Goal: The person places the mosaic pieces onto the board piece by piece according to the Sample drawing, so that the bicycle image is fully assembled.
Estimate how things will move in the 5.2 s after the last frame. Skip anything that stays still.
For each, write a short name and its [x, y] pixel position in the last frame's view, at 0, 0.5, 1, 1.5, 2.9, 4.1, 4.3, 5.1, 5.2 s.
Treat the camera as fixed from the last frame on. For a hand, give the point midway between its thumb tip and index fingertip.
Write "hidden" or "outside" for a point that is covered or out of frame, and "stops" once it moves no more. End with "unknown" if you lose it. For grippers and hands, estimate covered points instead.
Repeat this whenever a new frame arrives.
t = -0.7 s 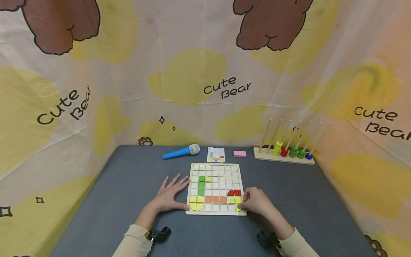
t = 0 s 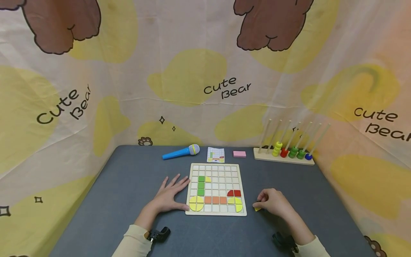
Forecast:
yellow quarter-circle mosaic piece: [257, 208] [255, 205] [251, 202] [237, 201] [232, 208] stops
dark blue mosaic piece: hidden hidden hidden hidden hidden [263, 205] [261, 204] [237, 196] [234, 198]
right hand: [254, 205] [254, 209] [249, 206] [237, 203] [238, 200] [260, 208] [257, 207] [234, 199] [231, 201]

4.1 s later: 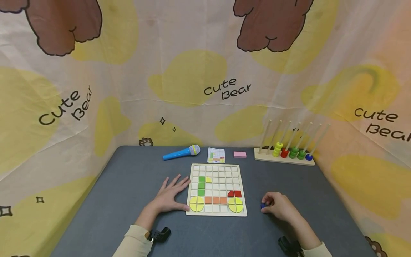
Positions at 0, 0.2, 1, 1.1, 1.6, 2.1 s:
dark blue mosaic piece: [263, 206] [261, 204] [237, 197] [234, 198] [219, 206] [215, 207]
right hand: [260, 208] [258, 207] [235, 200] [231, 201] [217, 206] [213, 208]

